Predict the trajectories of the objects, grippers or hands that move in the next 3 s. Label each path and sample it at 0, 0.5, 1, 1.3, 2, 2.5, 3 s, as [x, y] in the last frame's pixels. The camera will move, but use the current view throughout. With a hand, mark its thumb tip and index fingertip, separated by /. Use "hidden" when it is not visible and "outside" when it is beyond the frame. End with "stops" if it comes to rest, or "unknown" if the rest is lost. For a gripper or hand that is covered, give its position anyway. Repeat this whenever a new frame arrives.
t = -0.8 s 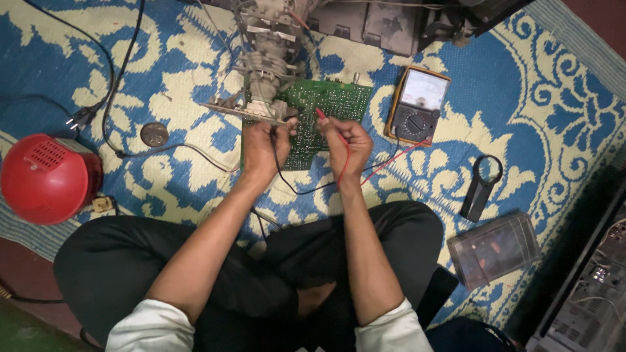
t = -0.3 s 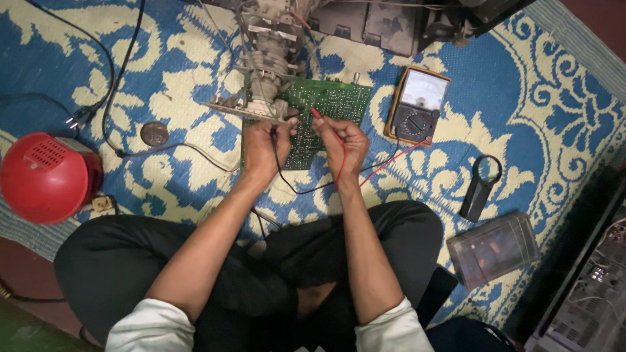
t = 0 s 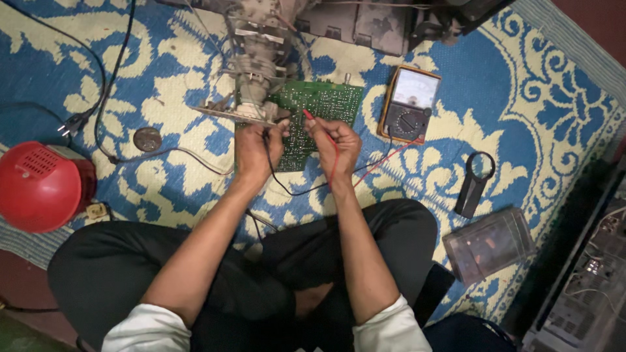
red multimeter probe: [311, 118] [348, 176] [472, 182] [467, 183] [455, 188] [444, 192] [444, 192]
black multimeter probe: [266, 135] [336, 180] [468, 171] [465, 174] [457, 183] [449, 191] [449, 191]
left hand: [282, 124]/[285, 127] [325, 180]/[324, 175] [225, 194]/[220, 185] [292, 201]/[287, 176] [255, 168]/[252, 165] [233, 100]/[239, 103] [230, 98]/[250, 108]
right hand: [314, 117]/[314, 114] [344, 178]/[341, 170] [472, 182]/[482, 165] [457, 161]/[456, 154] [568, 189]/[507, 91] [347, 95]/[353, 98] [361, 105]/[358, 124]

